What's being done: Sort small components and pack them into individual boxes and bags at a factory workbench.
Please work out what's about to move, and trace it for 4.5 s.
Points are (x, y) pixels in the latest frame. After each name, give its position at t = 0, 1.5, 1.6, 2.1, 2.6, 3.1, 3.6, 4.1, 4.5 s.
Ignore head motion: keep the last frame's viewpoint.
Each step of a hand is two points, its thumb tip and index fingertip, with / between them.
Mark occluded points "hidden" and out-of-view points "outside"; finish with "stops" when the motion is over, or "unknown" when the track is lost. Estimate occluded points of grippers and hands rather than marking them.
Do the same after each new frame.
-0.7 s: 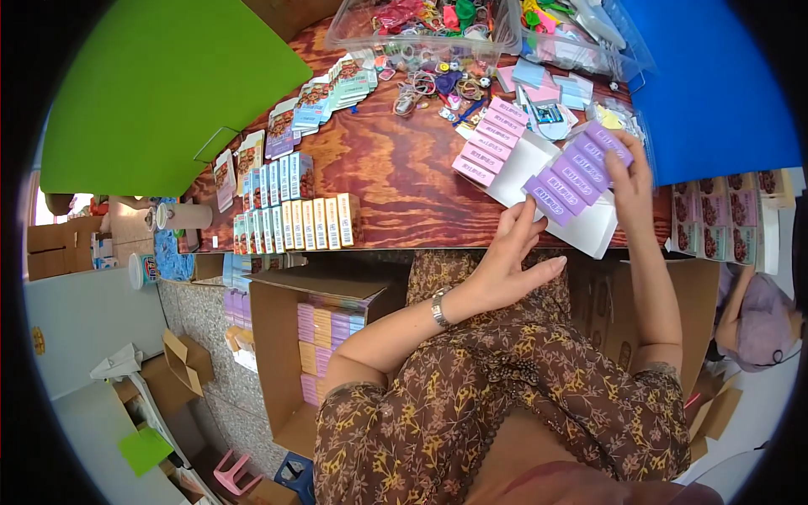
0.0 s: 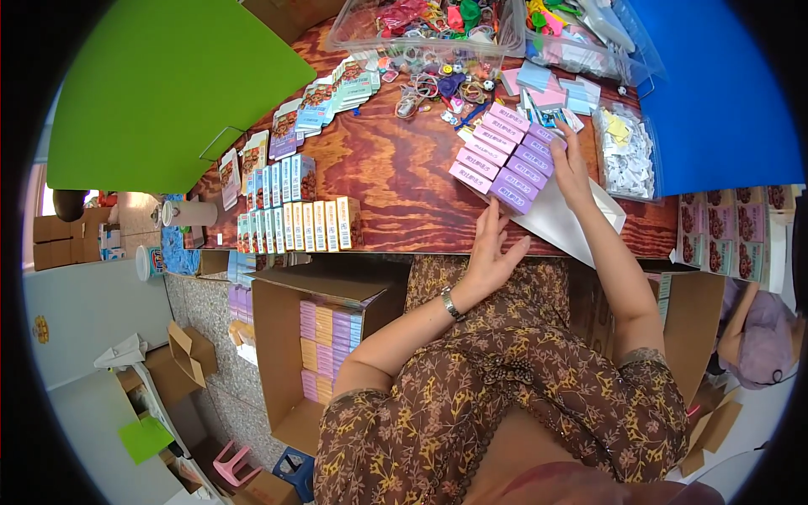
row of small blue boxes: (280, 182) (280, 182) (280, 182) (280, 182) (286, 180) (335, 158) stops
left hand: (523, 240)/(490, 195) (498, 203)/(477, 195) (487, 221)/(473, 206) (245, 181)/(248, 198) (255, 161)/(263, 181) (312, 158)/(315, 155) (331, 152)/(313, 161) (327, 151)/(307, 163) (300, 174)/(307, 158)
right hand: (556, 139)/(556, 124) (517, 211)/(498, 196) (521, 224)/(502, 202) (320, 183)/(325, 156) (306, 168)/(312, 159) (365, 145)/(376, 128) (358, 152)/(368, 132) (352, 155)/(363, 131) (378, 166)/(392, 106)

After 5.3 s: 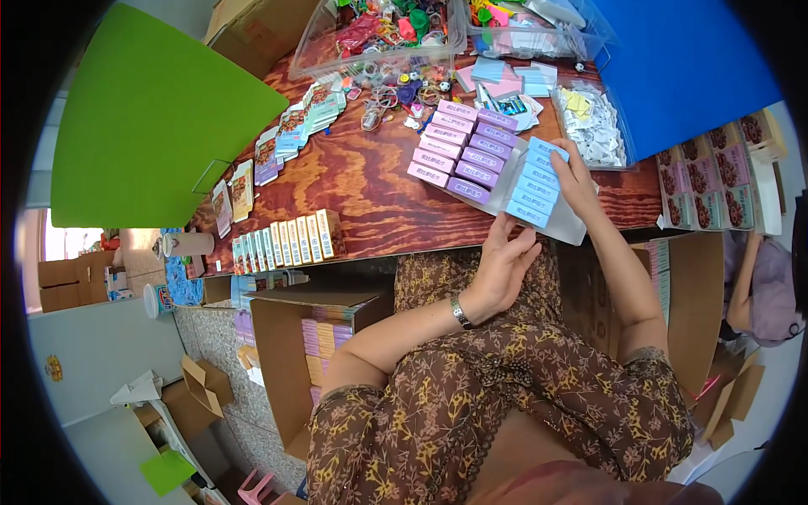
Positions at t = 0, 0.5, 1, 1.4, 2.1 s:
row of small purple boxes: (482, 157) (482, 157) (482, 157) (482, 157) (491, 189)
row of small blue boxes: (538, 182) (522, 172) (523, 175) (496, 183) (537, 200)
white-lidded display carton with pink boxes: (482, 164) (482, 164) (482, 164) (482, 164) (489, 195)
left hand: (531, 232)/(521, 204) (508, 232)/(488, 204) (493, 227)/(479, 215) (485, 234)/(476, 217) (536, 255)/(534, 233)
right hand: (553, 154)/(550, 147) (543, 145)/(546, 130) (549, 149)/(547, 135) (523, 161)/(521, 145) (558, 173)/(554, 157)

